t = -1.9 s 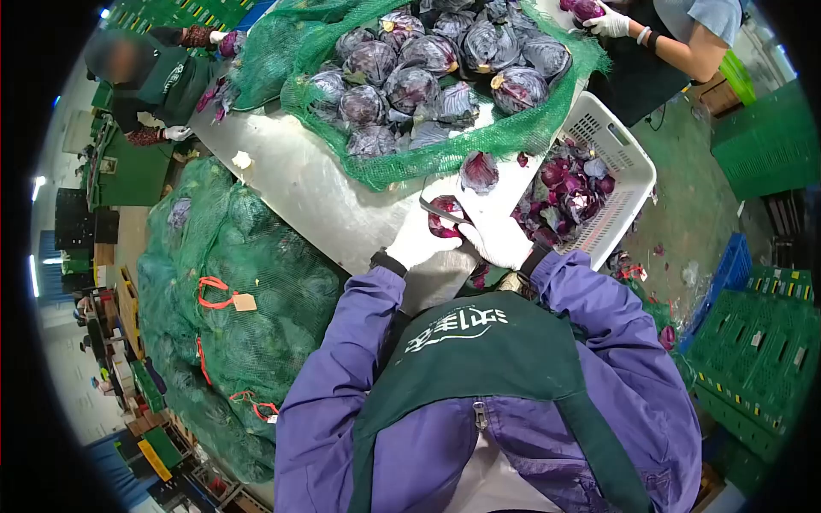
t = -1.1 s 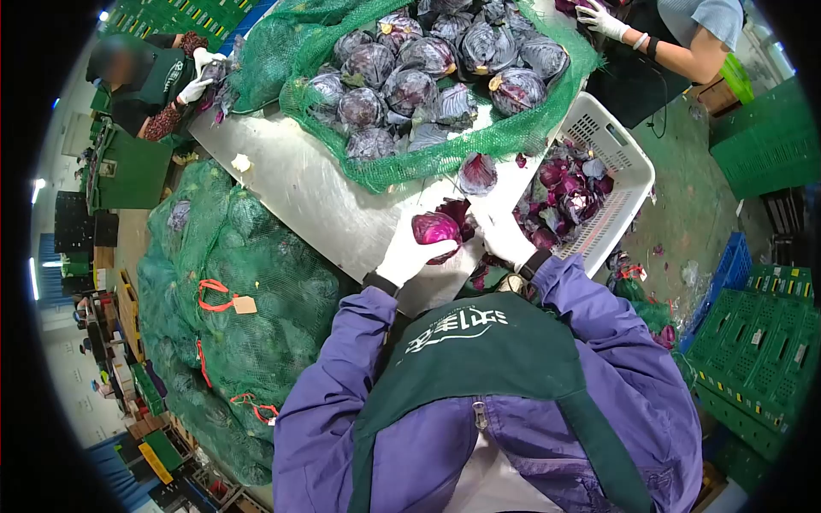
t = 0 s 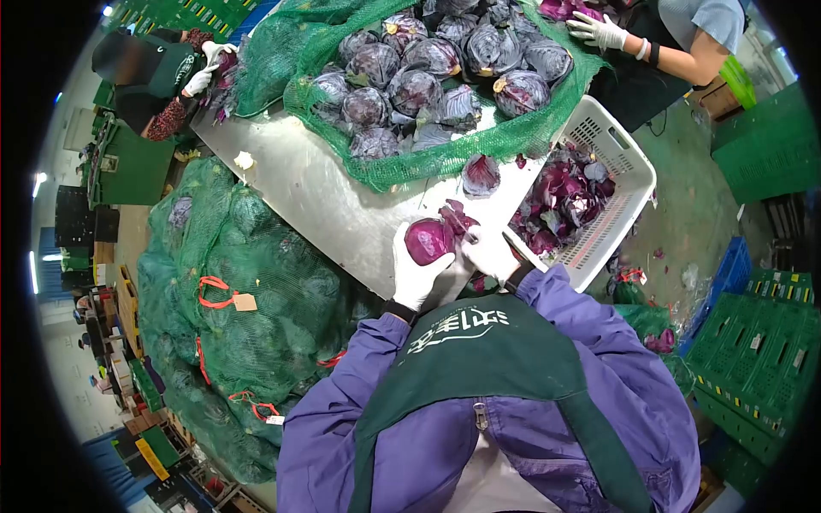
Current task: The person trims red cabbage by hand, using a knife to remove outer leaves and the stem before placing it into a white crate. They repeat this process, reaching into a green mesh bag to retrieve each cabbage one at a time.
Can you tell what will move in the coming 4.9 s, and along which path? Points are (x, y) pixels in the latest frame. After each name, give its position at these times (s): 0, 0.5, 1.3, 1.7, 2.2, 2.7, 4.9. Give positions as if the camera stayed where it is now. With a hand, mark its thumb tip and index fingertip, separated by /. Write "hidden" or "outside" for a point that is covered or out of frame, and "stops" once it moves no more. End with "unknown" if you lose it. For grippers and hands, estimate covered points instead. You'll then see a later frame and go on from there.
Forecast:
knife: hidden (503, 222) (514, 138) outside (454, 99) (472, 209) (479, 186)
red cabbage: (428, 241) (417, 241) (489, 90) outside hidden hidden hidden
red cabbage: (414, 91) (414, 91) (414, 91) (414, 91) (416, 89) (441, 231) (463, 209)
left hand: (449, 257)/(407, 225) (424, 243)/(399, 227) (410, 164)/(404, 136) (376, 141)/(371, 131) (421, 95)/(395, 86) (433, 224)/(433, 205) (472, 209)/(460, 181)
right hand: (460, 247)/(467, 246) (493, 236)/(495, 234) (521, 86)/(497, 100) outside (428, 85)/(441, 85) (464, 253)/(484, 208) (490, 202)/(491, 179)

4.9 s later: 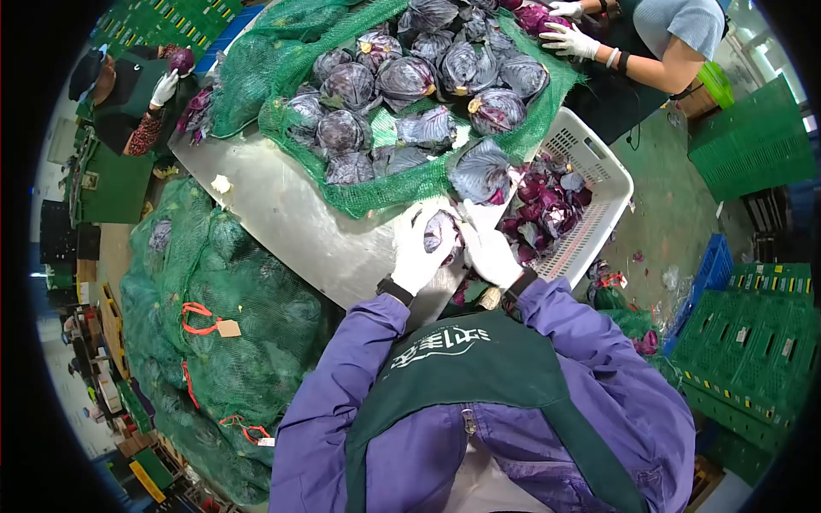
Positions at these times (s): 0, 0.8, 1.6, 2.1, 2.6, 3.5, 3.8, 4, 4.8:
knife: (455, 212) (488, 233) (462, 211) (558, 218) (529, 221) (453, 231) (550, 181) (460, 234) (478, 218)
red cabbage: (440, 235) (409, 255) (413, 260) (431, 261) (441, 237) (420, 249) (424, 245) (435, 242) (416, 255)
left hand: (449, 234)/(436, 208) (419, 263)/(382, 238) (419, 258)/(394, 243) (429, 266)/(420, 226) (439, 231)/(426, 210) (435, 259)/(403, 230) (443, 260)/(408, 224) (449, 259)/(424, 222) (423, 244)/(404, 225)
right hand: (467, 227)/(467, 204) (495, 223)/(493, 217) (451, 236)/(456, 230) (572, 206)/(583, 200) (454, 239)/(458, 215) (450, 244)/(454, 221) (521, 197)/(544, 181) (448, 238)/(444, 213) (474, 225)/(468, 214)

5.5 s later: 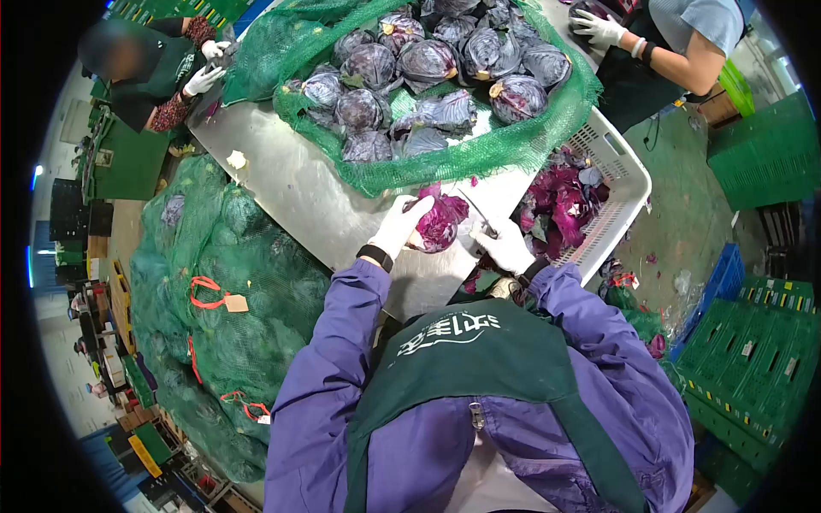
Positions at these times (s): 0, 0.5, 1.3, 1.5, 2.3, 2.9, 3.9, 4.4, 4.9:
knife: (476, 212) (475, 221) (426, 218) (438, 196) (488, 109) (441, 44) (487, 251) (462, 210) (474, 205)
red cabbage: (434, 227) (434, 224) (406, 247) (405, 259) (463, 46) outside hidden hidden hidden
red cabbage: (362, 112) (362, 112) (362, 112) (362, 112) (362, 112) (359, 110) (457, 226) (443, 234) (445, 215)
left hand: (431, 200)/(423, 201) (429, 199)/(421, 203) (408, 240)/(386, 228) (373, 241)/(396, 234) (375, 126)/(359, 111) (363, 99)/(338, 105) (465, 258)/(440, 198) (459, 265)/(430, 208) (454, 229)/(422, 189)
right hand: (469, 238)/(466, 225) (476, 226)/(475, 220) (436, 223)/(437, 217) (497, 199)/(500, 195) (505, 50)/(482, 59) (426, 38)/(423, 47) (497, 256)/(496, 228) (470, 227)/(463, 201) (545, 199)/(544, 191)

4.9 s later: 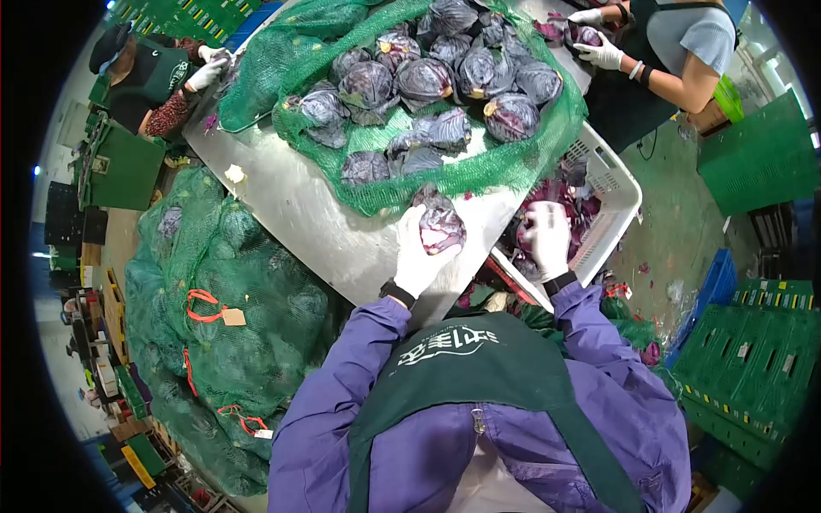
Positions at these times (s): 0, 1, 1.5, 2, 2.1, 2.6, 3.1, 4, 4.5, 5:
knife: (469, 221) (491, 211) (482, 227) (512, 210) (551, 197) (485, 219) (461, 215) (546, 204) (472, 209) (467, 235)
red cabbage: (441, 231) (462, 238) (454, 228) (460, 236) (442, 237) (454, 249) (454, 242) (456, 249) (461, 243) (439, 247)
left hand: (451, 245)/(419, 206) (461, 266)/(464, 218) (460, 254)/(445, 206) (464, 263)/(446, 214) (444, 265)/(421, 219) (474, 267)/(435, 225) (470, 267)/(446, 217) (469, 274)/(439, 223) (470, 262)/(451, 214) (455, 251)/(430, 222)
right hand: (538, 214)/(537, 206) (508, 213)/(508, 209) (464, 235)/(476, 217) (513, 213)/(514, 209) (538, 210)/(540, 210) (480, 247)/(477, 230) (476, 240)/(479, 227) (539, 223)/(535, 214) (479, 226)/(481, 223) (472, 238)/(474, 229)

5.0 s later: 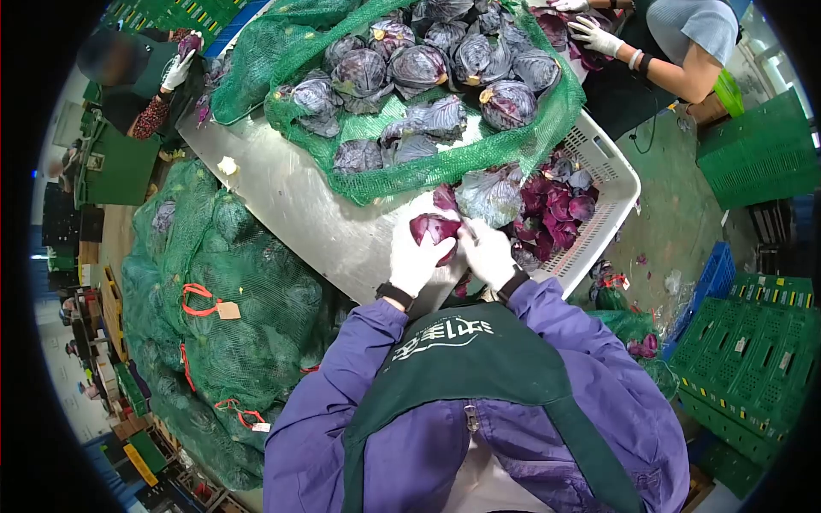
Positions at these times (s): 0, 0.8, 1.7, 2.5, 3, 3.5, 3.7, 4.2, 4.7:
knife: (462, 224) (459, 198) (466, 221) (429, 207) (510, 189) (471, 185) (526, 185) (460, 239) (542, 184)
red cabbage: (434, 237) (437, 239) (425, 232) (417, 234) (412, 248) (430, 259) (433, 260) (426, 243) (418, 247)
left hand: (450, 241)/(423, 211) (446, 240)/(425, 211) (425, 220)/(411, 208) (413, 223)/(409, 209) (402, 249)/(397, 221) (443, 284)/(415, 236) (444, 285)/(421, 241) (412, 231)/(412, 233) (399, 236)/(428, 234)
right hand: (467, 228)/(469, 219) (467, 224)/(468, 216) (460, 237)/(457, 210) (438, 243)/(437, 221) (491, 212)/(495, 196) (456, 215)/(451, 213) (537, 163)/(532, 152) (444, 251)/(450, 229) (523, 206)/(521, 195)

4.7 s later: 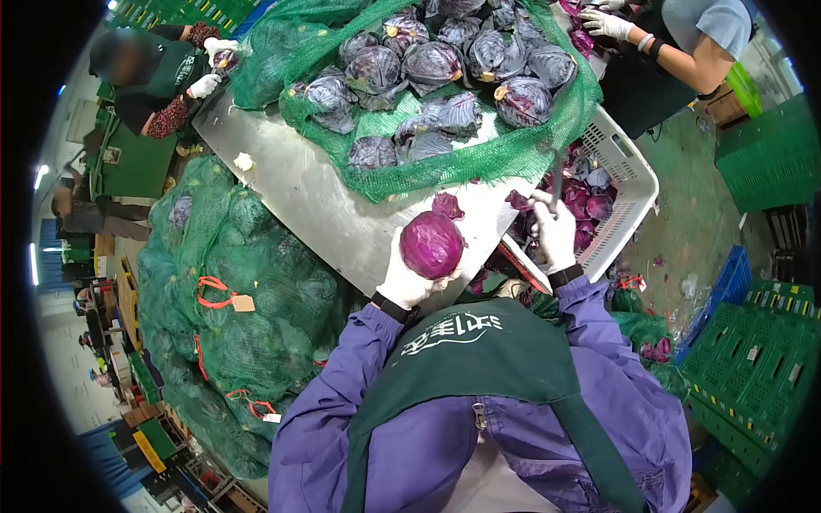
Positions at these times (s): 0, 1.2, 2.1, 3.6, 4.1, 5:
knife: (557, 183) (446, 10) (490, 216) (449, 212) (465, 185) (490, 221)
red cabbage: (431, 245) outside hidden hidden hidden hidden
red cabbage: (372, 154) (368, 157) (457, 226) (436, 230) (431, 241) (406, 240)
left hand: (412, 233)/(442, 231) (381, 175)/(341, 159) (473, 252)/(439, 203) (450, 238)/(415, 206) (434, 256)/(407, 218) (410, 262)/(383, 221)
right hand: (537, 205)/(535, 194) outside (503, 253)/(501, 231) (454, 227)/(455, 206) (470, 211)/(477, 192) (474, 242)/(472, 236)

